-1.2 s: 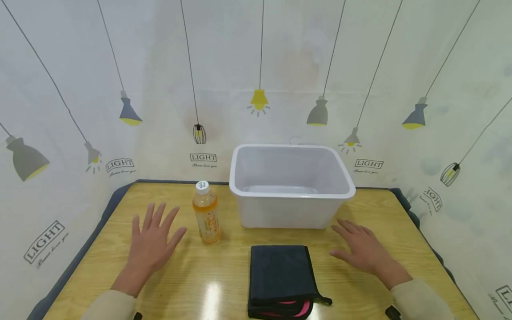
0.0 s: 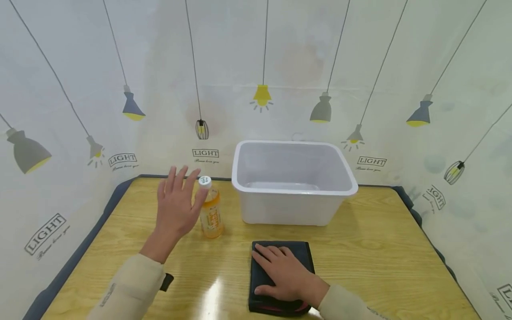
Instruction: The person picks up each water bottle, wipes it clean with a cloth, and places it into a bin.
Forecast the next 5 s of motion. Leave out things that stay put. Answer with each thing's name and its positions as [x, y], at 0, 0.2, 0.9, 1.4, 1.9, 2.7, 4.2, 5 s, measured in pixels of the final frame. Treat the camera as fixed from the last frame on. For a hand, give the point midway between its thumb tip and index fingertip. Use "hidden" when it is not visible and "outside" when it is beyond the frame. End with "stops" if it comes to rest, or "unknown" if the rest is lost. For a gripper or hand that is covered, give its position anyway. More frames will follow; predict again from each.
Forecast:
orange drink bottle with white cap: [210, 210] [210, 210] [210, 210] [210, 210] [211, 211] [212, 211] [214, 215] [243, 230]
dark folded cloth with pink lining: [282, 276] [282, 275] [281, 264] [280, 264] [280, 262] [281, 259] [281, 252] [269, 239]
right hand: [253, 264] [251, 268] [250, 264] [248, 271] [248, 268] [250, 264] [257, 258] [264, 216]

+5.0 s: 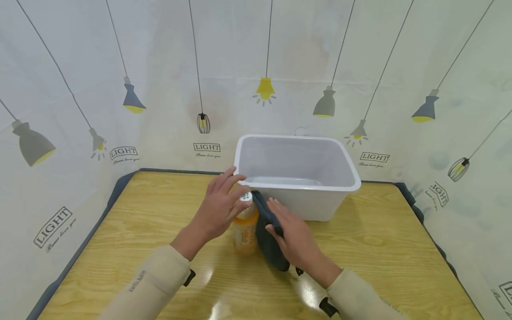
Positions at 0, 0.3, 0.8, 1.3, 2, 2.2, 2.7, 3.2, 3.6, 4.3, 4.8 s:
orange drink bottle with white cap: [246, 226] [248, 226] [247, 226] [247, 227] [246, 227] [246, 227] [246, 226] [247, 226] [244, 226] [240, 229] [237, 235]
dark folded cloth with pink lining: [270, 235] [272, 229] [267, 226] [266, 226] [264, 228] [263, 228] [264, 229] [264, 239] [273, 244] [274, 244] [256, 234]
left hand: [250, 195] [255, 196] [252, 195] [252, 196] [251, 196] [251, 195] [252, 195] [252, 196] [249, 196] [245, 199] [242, 205]
right hand: [266, 212] [264, 207] [255, 204] [252, 205] [252, 206] [254, 203] [258, 208] [259, 221] [255, 229] [253, 231] [250, 214]

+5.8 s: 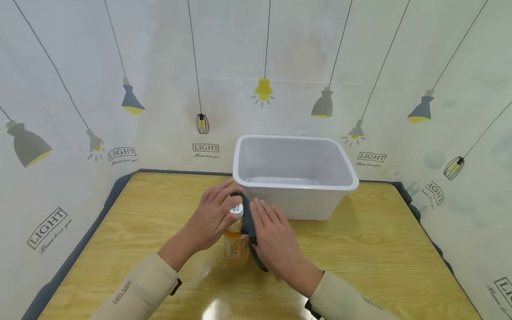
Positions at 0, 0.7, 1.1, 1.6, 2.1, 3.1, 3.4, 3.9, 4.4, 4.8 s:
dark folded cloth with pink lining: [251, 231] [255, 248] [272, 242] [258, 244] [250, 229] [265, 239] [268, 241] [258, 238] [254, 229] [250, 228]
right hand: [250, 218] [251, 234] [253, 244] [253, 232] [247, 214] unknown

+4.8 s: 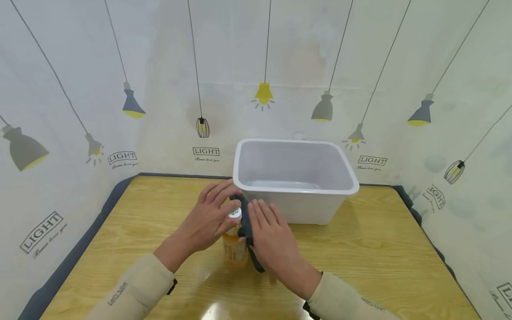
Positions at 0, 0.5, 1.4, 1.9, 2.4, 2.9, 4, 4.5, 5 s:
dark folded cloth with pink lining: [250, 232] [254, 240] [268, 248] [253, 235] [251, 233] [256, 249] [255, 238] [252, 233] [256, 242]
right hand: [248, 219] [252, 231] [253, 241] [250, 221] [248, 220] [250, 238] [252, 223] [247, 217] [252, 231]

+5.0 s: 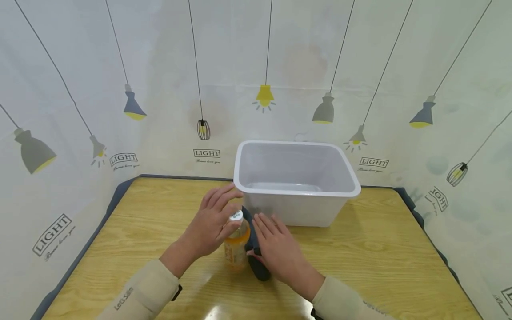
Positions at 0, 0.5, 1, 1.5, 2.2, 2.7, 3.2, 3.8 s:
dark folded cloth with pink lining: [256, 244] [267, 249] [268, 249] [261, 249] [259, 244] [257, 236] [253, 235] [257, 239]
right hand: [252, 233] [252, 246] [252, 244] [255, 238] [256, 230] [254, 222] [250, 218] [255, 226]

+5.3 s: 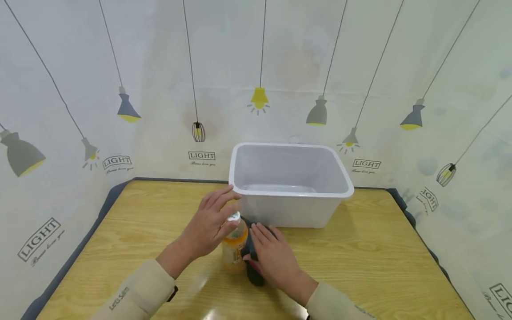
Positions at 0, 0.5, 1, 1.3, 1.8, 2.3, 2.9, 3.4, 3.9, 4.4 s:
dark folded cloth with pink lining: [255, 252] [254, 242] [249, 238] [253, 243] [266, 251] [265, 251] [254, 242] [250, 238] [252, 243] [265, 251]
right hand: [249, 240] [250, 225] [246, 222] [251, 229] [248, 247] [249, 244] [250, 223] [245, 220] [250, 229] [249, 247]

